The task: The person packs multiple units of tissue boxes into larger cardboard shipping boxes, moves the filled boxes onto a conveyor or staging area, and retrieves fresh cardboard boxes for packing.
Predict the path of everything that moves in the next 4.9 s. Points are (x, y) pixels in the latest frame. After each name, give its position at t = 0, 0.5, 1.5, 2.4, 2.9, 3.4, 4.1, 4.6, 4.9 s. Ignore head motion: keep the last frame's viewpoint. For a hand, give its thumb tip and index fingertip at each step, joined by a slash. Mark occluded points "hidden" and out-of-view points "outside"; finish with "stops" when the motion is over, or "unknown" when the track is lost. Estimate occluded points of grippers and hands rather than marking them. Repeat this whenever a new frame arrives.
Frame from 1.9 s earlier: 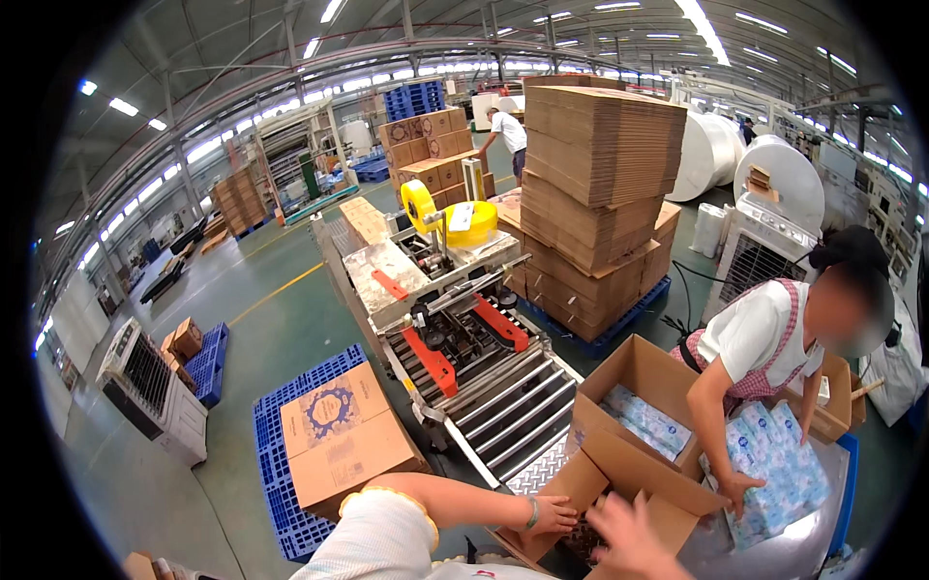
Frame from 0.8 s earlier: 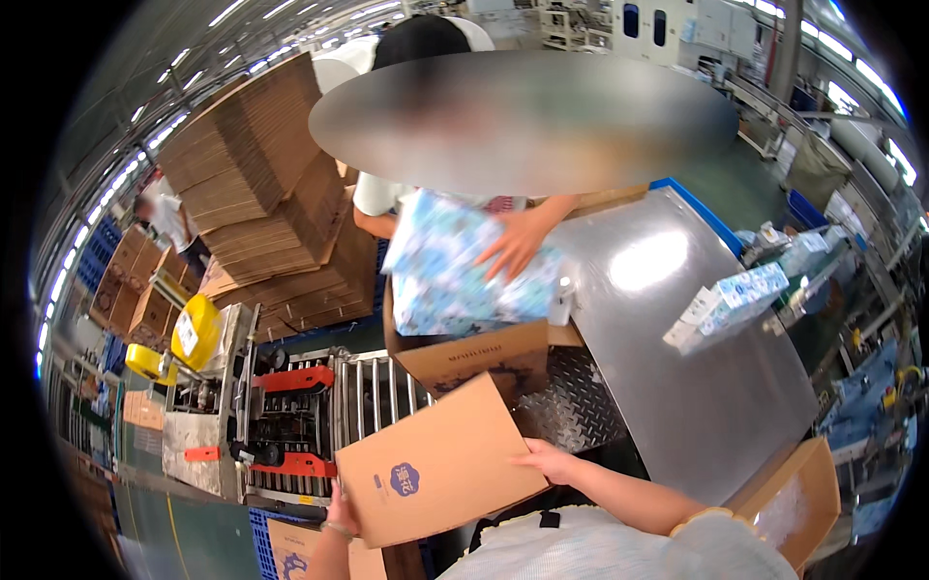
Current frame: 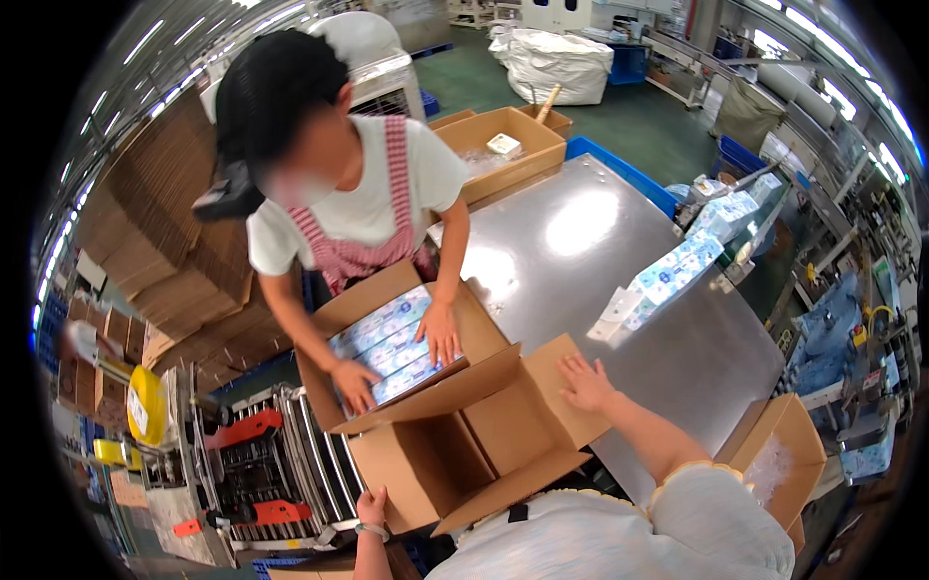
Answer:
blue floral tissue pack: (665, 278) (659, 285) (487, 333) (502, 484) (514, 470) stops
blue floral tissue pack: (723, 217) (723, 217) (670, 362) (489, 441) (502, 446) stops
blue floral tissue pack: (765, 188) (765, 188) (765, 188) (765, 188) (765, 188) (638, 299) (509, 323) (485, 420) (477, 418)
left hand: (384, 489)/(381, 489) (503, 386)/(510, 364) (469, 408)/(435, 353) (493, 512)/(479, 493) (480, 463)/(478, 453) (587, 351)/(596, 301) (478, 408)/(437, 364) (464, 445)/(481, 405) (483, 434)/(484, 401)
right hand: (564, 390)/(562, 361) (643, 309)/(633, 279) (651, 375)/(672, 332) (492, 457)/(452, 445) (614, 295)/(605, 276) (632, 339)/(636, 301) (707, 509)/(716, 518) (724, 522)/(722, 524) (755, 515)/(751, 517)

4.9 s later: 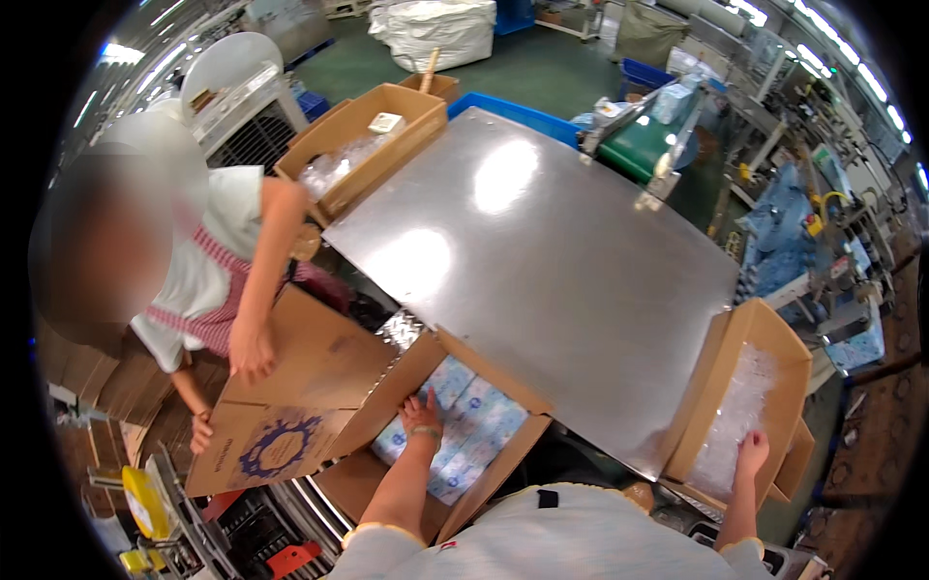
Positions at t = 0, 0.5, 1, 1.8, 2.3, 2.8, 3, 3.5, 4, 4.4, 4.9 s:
blue floral tissue pack: (672, 101) (672, 101) (672, 101) (605, 179) (543, 230) (482, 254) (346, 401) (483, 442) (497, 423) stops
blue floral tissue pack: hidden hidden hidden (685, 89) (685, 89) (685, 89) (641, 139) (610, 198) (606, 219) (639, 146) (495, 144)
blue floral tissue pack: hidden hidden hidden (708, 65) (708, 65) (708, 65) (708, 65) (708, 65) (708, 65) (708, 65) (610, 159)
small clear plastic hook: hidden (536, 400) (431, 432) hidden hidden hidden hidden hidden hidden hidden hidden
left hand: (439, 422)/(429, 389) (472, 394)/(475, 377) (433, 440)/(416, 422) (435, 410)/(432, 400) (523, 298)/(500, 245) (460, 362)/(394, 321) (388, 477)/(333, 469) (493, 465)/(475, 439) (547, 303)/(530, 252) (523, 273)/(491, 239) (422, 322)/(395, 293)
right hand: (748, 431)/(745, 434) (549, 394)/(546, 398) (473, 422)/(450, 419) (592, 196)/(573, 170) (566, 289)/(564, 248) (605, 206)/(622, 190) (589, 162)/(613, 144) (534, 230)/(550, 219) (586, 276)/(588, 267) (624, 215)/(636, 196) (566, 170)/(583, 170)

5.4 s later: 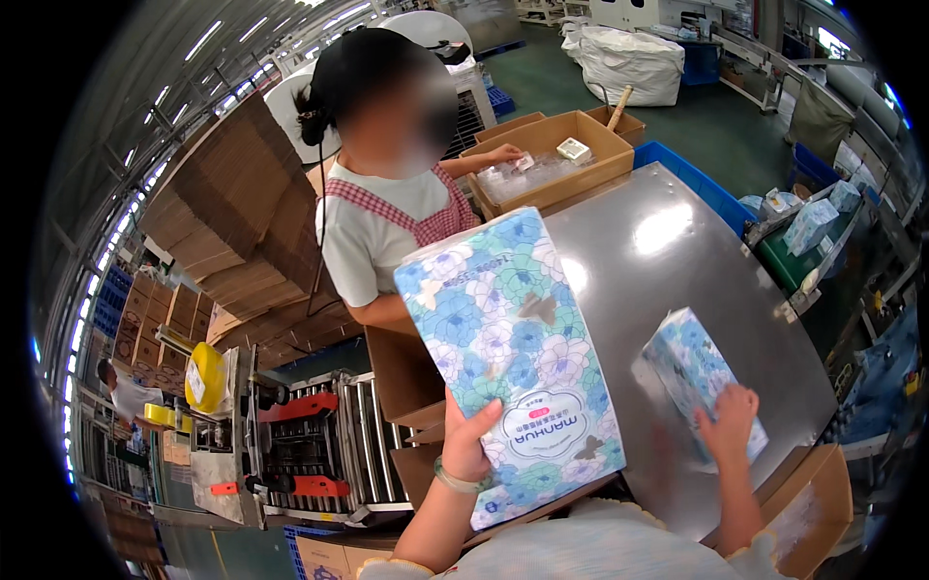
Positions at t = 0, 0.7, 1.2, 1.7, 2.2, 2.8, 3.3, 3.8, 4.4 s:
blue floral tissue pack: (511, 362) (362, 535) (418, 576) (483, 556) (472, 569) (494, 546) (503, 534) (511, 524) (482, 437)
blue floral tissue pack: (704, 380) (648, 472) (681, 501) (681, 508) (681, 520) (682, 520) (683, 516) (688, 512) (666, 437)
left hand: (496, 406)/(480, 361) (440, 472)/(459, 407) (474, 496)/(506, 419) (498, 486)/(526, 410) (516, 500)/(550, 431) (522, 492)/(554, 431) unknown
right hand: (696, 422)/(713, 402) (680, 426)/(706, 372) (683, 433)/(713, 380) (670, 445)/(696, 402) (661, 443)/(675, 412) (661, 438)/(675, 404) (661, 437)/(675, 402) (662, 437)/(677, 399) (692, 433)/(731, 376)

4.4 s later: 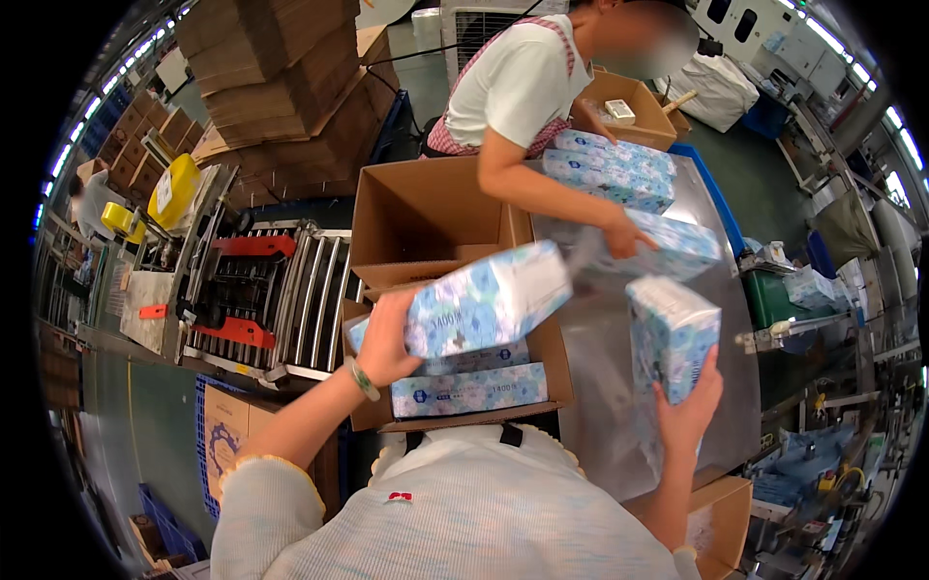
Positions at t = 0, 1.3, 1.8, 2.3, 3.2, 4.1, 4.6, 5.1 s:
brown cardboard shipping box: (457, 370) (439, 355) (316, 352) (292, 338) (254, 285) (209, 297) stops
brown cardboard shipping box: (244, 435) (244, 435) (244, 435) (244, 435) (244, 435) (234, 452) (227, 472) (191, 482)
blue floral tissue pack: (472, 304) (293, 340) (293, 340) (293, 340) hidden hidden hidden hidden
blue floral tissue pack: (672, 355) (265, 308) (265, 308) (265, 308) hidden hidden hidden hidden
left hand: (436, 346)/(430, 288) (370, 373)/(360, 366) (293, 364)/(284, 345) (312, 336)/(299, 287) (287, 288)/(278, 270) (310, 433)/(305, 424) (284, 473)/(273, 463) (154, 566)/(155, 557)
right hand: (657, 391)/(715, 346) (548, 347)/(552, 335) (372, 371)/(394, 338) (359, 368)/(375, 317) (327, 277)/(351, 267) (352, 367)/(353, 370) (410, 383)/(414, 378) (361, 419)/(338, 370)

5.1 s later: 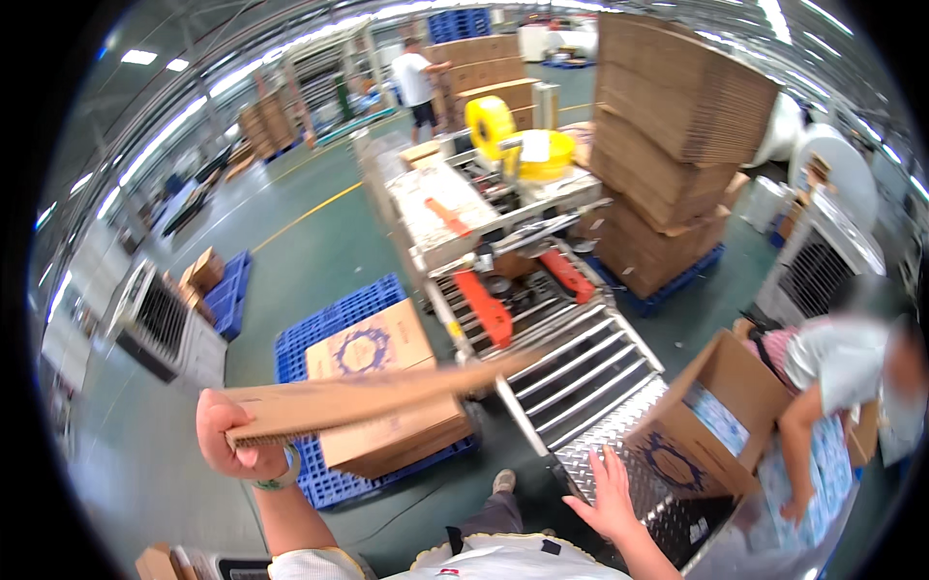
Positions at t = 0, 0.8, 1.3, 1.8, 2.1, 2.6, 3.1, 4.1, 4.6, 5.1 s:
brown cardboard shipping box: (370, 397) (669, 471) (675, 505) (658, 512) (662, 537) (610, 472) (662, 518) (670, 498) stops
blue floral tissue pack: outside outside outside outside outside outside outside outside (753, 577) (717, 503)
blue floral tissue pack: hidden hidden hidden hidden hidden hidden hidden hidden outside (837, 555)
left hand: (254, 459)/(247, 419) (657, 434)/(643, 408) (642, 414)/(630, 399) (572, 534)/(618, 524) (595, 573)/(628, 542) (553, 424)/(564, 399) (602, 450)/(593, 459) (742, 516)/(759, 512) (776, 555)/(787, 569) (664, 506)/(693, 475)
right hand: (567, 501)/(594, 454) (682, 526)/(703, 506) outside (643, 552)/(645, 515) (666, 549)/(682, 510) (683, 503)/(690, 504) (640, 489)/(650, 478) unknown

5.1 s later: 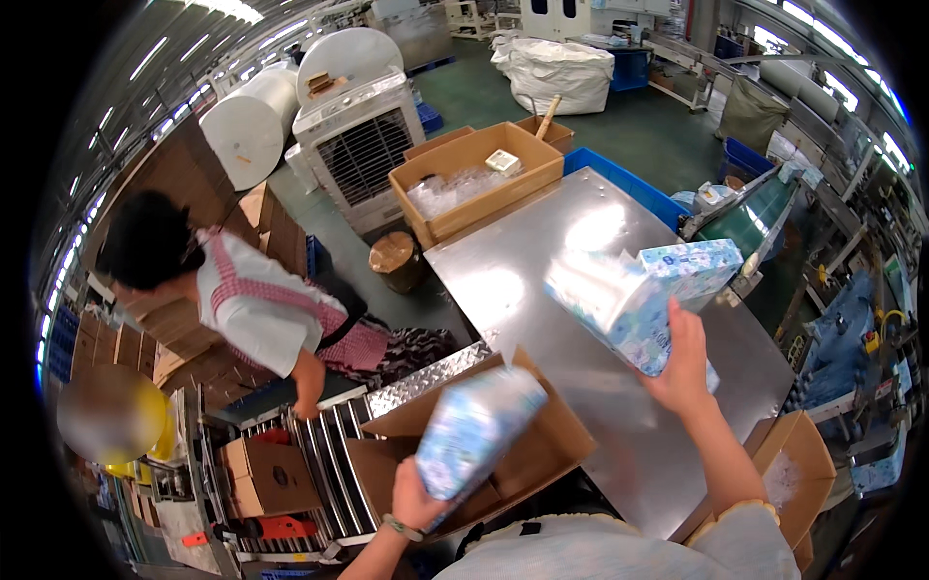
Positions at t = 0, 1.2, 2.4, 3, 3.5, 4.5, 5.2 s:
blue floral tissue pack: (476, 432) (526, 478) stops
blue floral tissue pack: (627, 312) (493, 456) stops
small clear plastic hook: hidden hidden hidden (737, 539) (577, 501) (521, 456) hidden
left hand: (455, 491)/(429, 458) (529, 506)/(529, 502) (476, 515)/(478, 507) (488, 514)/(495, 499) (536, 505)/(543, 501) (510, 474)/(515, 465) (532, 504)/(526, 499)
right hand: (635, 364)/(674, 296) (769, 483)/(777, 485) (705, 531)/(708, 534) (736, 535)/(738, 532) (587, 487)/(584, 476) (527, 449)/(526, 456) (699, 300)/(703, 288)

